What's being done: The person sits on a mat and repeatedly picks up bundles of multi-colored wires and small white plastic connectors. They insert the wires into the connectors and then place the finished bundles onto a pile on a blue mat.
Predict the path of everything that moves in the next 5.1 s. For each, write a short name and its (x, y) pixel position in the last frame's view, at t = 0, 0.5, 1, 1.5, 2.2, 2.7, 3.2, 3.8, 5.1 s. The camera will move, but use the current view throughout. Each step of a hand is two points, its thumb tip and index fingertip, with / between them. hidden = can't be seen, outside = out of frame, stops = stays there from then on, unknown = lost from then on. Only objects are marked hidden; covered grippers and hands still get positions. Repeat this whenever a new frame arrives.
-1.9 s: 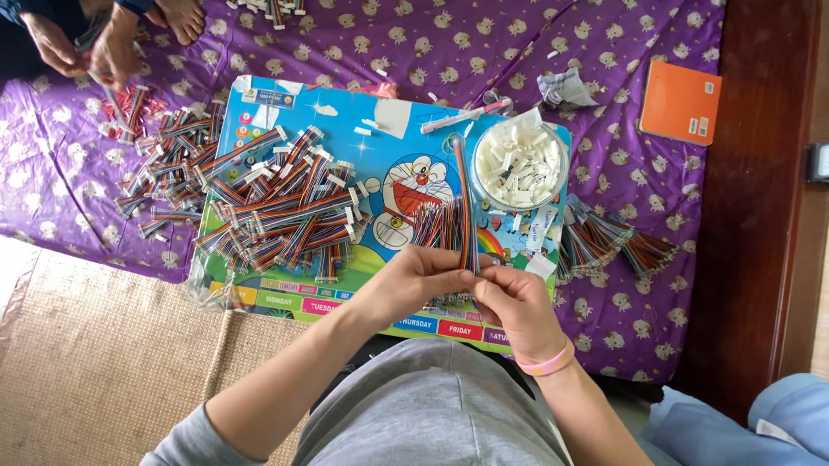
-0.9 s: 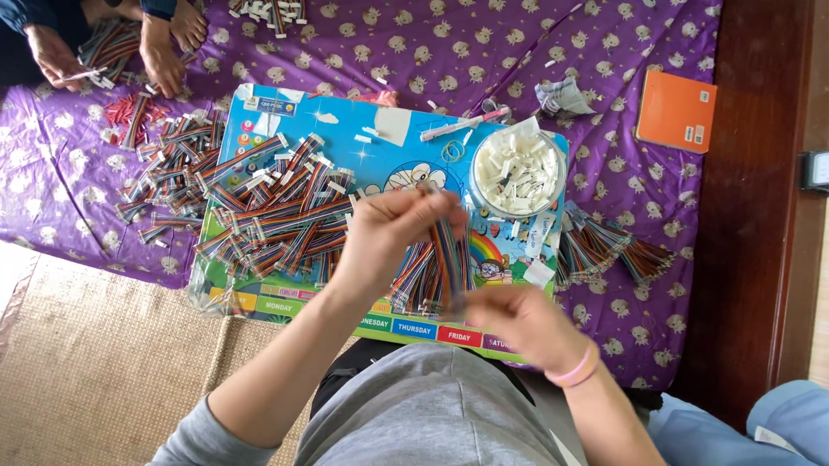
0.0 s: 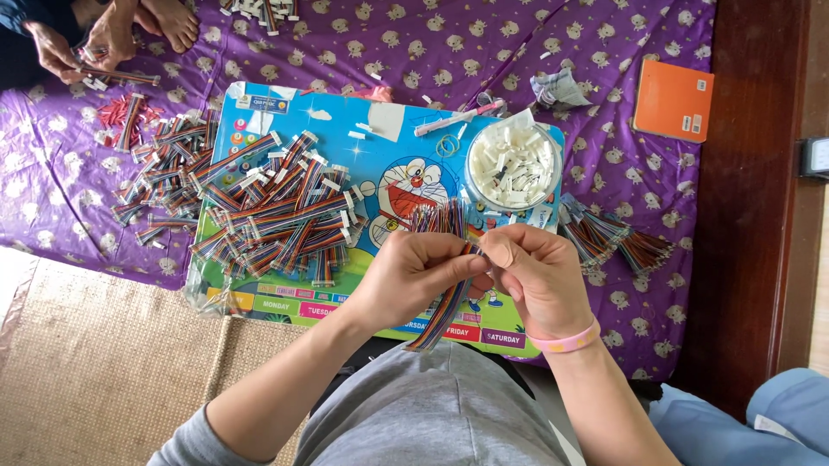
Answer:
multi-colored wire bundle: (449, 295) (443, 293) (447, 304) (441, 300) (445, 302) (435, 296) (422, 279) (417, 295) (405, 299)
small white plastic connector: hidden hidden hidden hidden hidden hidden (499, 272) (467, 286) (475, 273)
left hand: (488, 258)/(474, 289) (478, 257)/(466, 282) (495, 267)/(489, 288) (486, 264)/(485, 282) (493, 271)/(489, 292) (482, 265)/(485, 276) (466, 261)/(473, 263) (465, 280)/(467, 289) (459, 290)/(465, 296)
right hand: (492, 239)/(480, 239) (491, 243)/(479, 237) (487, 235)/(473, 244) (491, 240)/(482, 248) (486, 239)/(474, 249) (487, 236)/(477, 247) (502, 239)/(478, 225) (477, 292)/(472, 262) (489, 279)/(477, 263)

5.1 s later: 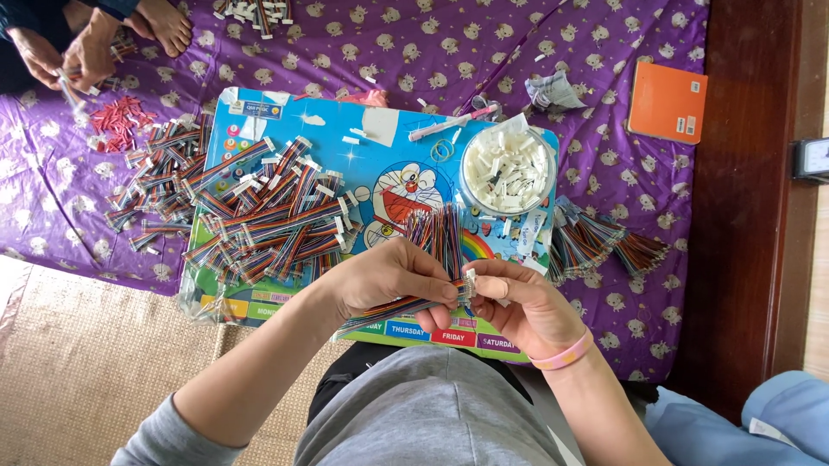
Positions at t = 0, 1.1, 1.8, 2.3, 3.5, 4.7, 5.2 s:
multi-colored wire bundle: (399, 307) (402, 306) (405, 293) (408, 287) (412, 279) (282, 215) (282, 215)
small white plastic connector: (470, 280) (472, 284) (472, 287) (473, 280) (474, 273) (334, 194) (334, 194)
left hand: (453, 298)/(460, 303) (455, 297)/(458, 304) (455, 295)/(457, 302) (463, 288)/(464, 303) (458, 275)/(446, 293) (406, 279)/(388, 288) (430, 273)/(428, 290)
right hand: (484, 285)/(472, 269) (484, 291)/(472, 275) (476, 296)/(470, 289) (479, 286)/(474, 275) (477, 279)/(472, 269) (461, 280)/(455, 290) (445, 282)/(442, 304)

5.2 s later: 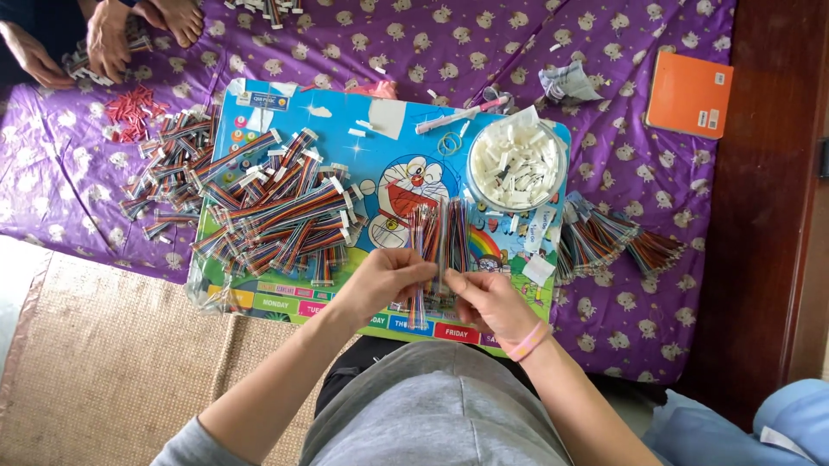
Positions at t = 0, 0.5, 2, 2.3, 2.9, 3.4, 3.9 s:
multi-colored wire bundle: (440, 249) (460, 215) (442, 313) (435, 306) (431, 314) (420, 314) (408, 285)
left hand: (432, 267)/(429, 284) (462, 262)/(462, 284) (495, 263)/(488, 273) (487, 255)/(487, 271) (488, 262)/(488, 281) (478, 265)/(479, 277) (446, 243)/(454, 252)
right hand: (447, 276)/(444, 298) (463, 285)/(458, 283) (484, 226)/(469, 228) (486, 239)/(475, 234) (498, 230)/(483, 262) (479, 233)/(472, 267) (489, 247)/(470, 220)

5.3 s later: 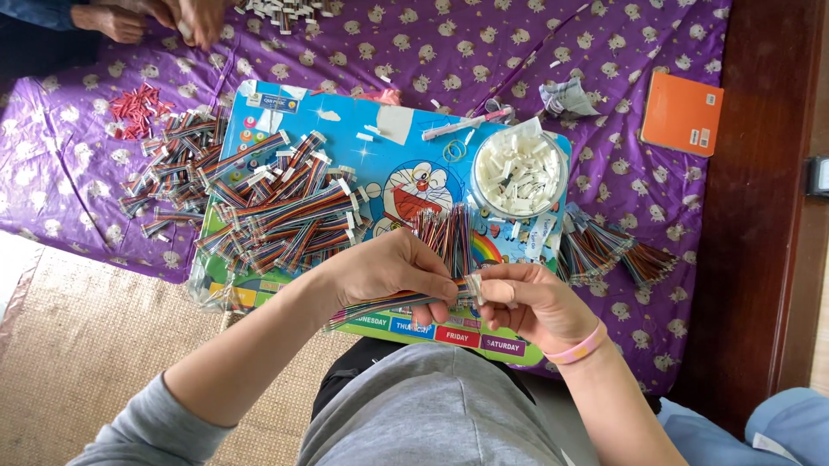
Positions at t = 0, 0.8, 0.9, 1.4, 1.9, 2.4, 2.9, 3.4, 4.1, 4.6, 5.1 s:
multi-colored wire bundle: (392, 303) (395, 301) (395, 301) (395, 302) (394, 305) (394, 306) (394, 310) (387, 313) (401, 306) (403, 315) (408, 314)
small white plastic connector: (475, 286) (474, 287) (472, 285) (469, 286) (466, 286) (464, 287) (463, 291) (459, 294) (462, 287) (472, 293) (481, 291)
left hand: (453, 294)/(457, 299) (455, 298)/(460, 303) (452, 295)/(456, 300) (449, 298)/(455, 305) (446, 300)/(449, 309) (442, 299)/(443, 311) (448, 307)/(442, 321) (439, 303)/(443, 322) (447, 275)/(440, 292) (444, 279)/(443, 298) (453, 280)/(449, 306)
right hand: (489, 288)/(475, 279) (486, 292)/(470, 280) (488, 291)/(472, 282) (482, 293)/(470, 282) (477, 292)/(467, 285) (468, 293)/(461, 288) (467, 294)/(461, 293) (461, 301)/(455, 295) (468, 293)/(462, 287) (480, 298)/(470, 289) (491, 297)/(479, 288)

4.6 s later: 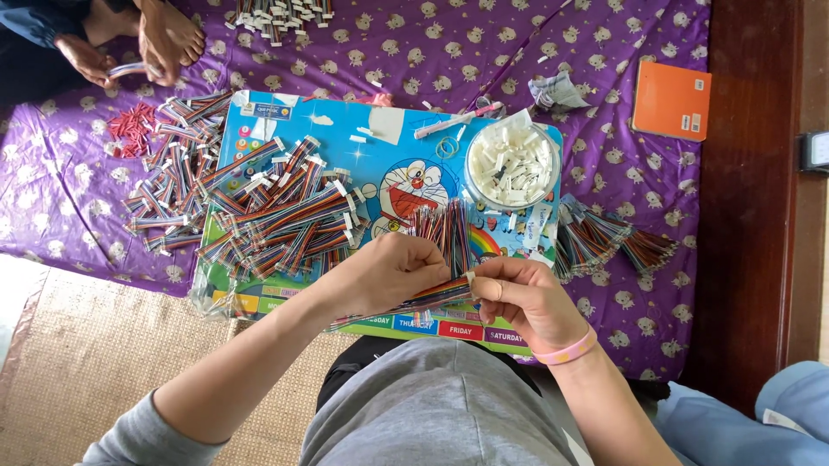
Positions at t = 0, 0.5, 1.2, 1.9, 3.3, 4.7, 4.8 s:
multi-colored wire bundle: (403, 306) (412, 305) (414, 300) (416, 304) (413, 273) (425, 266) (425, 266)
small white plastic connector: (470, 281) (488, 280) (485, 273) (483, 274) (478, 252) (496, 251) (496, 250)
left hand: (441, 267)/(442, 286) (450, 267)/(448, 293) (465, 266)/(461, 279) (465, 270)/(460, 283) (465, 275)/(451, 283) (468, 271)/(449, 276) (467, 273)/(449, 276)
right hand: (478, 285)/(468, 277) (489, 284)/(477, 276) (490, 278)/(478, 272) (484, 285)/(475, 277) (479, 273)/(471, 263) (496, 266)/(486, 258) (496, 267)/(486, 259)

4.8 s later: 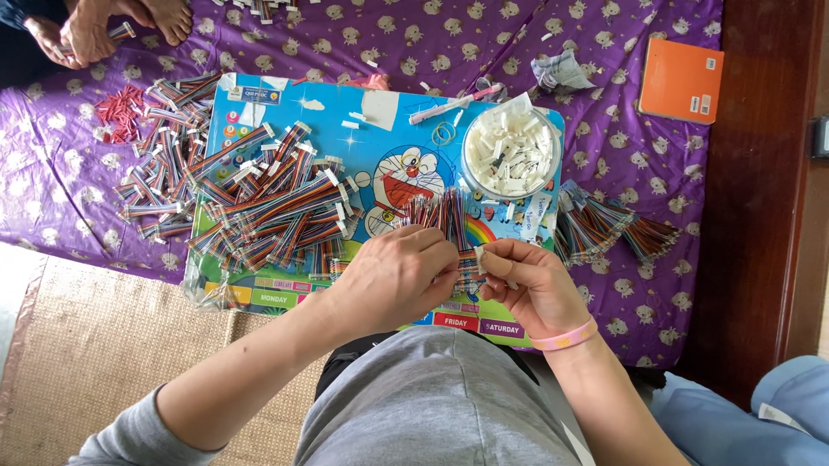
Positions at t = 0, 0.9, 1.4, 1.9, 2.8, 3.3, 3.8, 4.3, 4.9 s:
multi-colored wire bundle: (409, 268) (303, 179) stops
multi-colored wire bundle: hidden (415, 265) (411, 255) (416, 226) (433, 293) (430, 294) (405, 282) (400, 290) (402, 297)
small white plastic connector: (481, 258) (330, 217) stops
small white plastic connector: hidden hidden hidden hidden hidden hidden (469, 241) (461, 275) (455, 276)
left hand: (457, 271)/(438, 274) (402, 289)/(379, 293) (414, 295)/(407, 309) (436, 227)/(447, 239) (463, 252)/(452, 270) (475, 251)/(474, 265) (444, 246)/(453, 251) (442, 291)/(450, 292) (445, 300)/(457, 298)
right hand: (489, 262)/(479, 253) (480, 255)/(471, 257) (423, 292)/(422, 303) (433, 285)/(439, 301) (475, 216)/(453, 221) (464, 220)/(455, 223) (474, 250)/(462, 197) (470, 277)/(456, 259) (465, 288)/(450, 272)

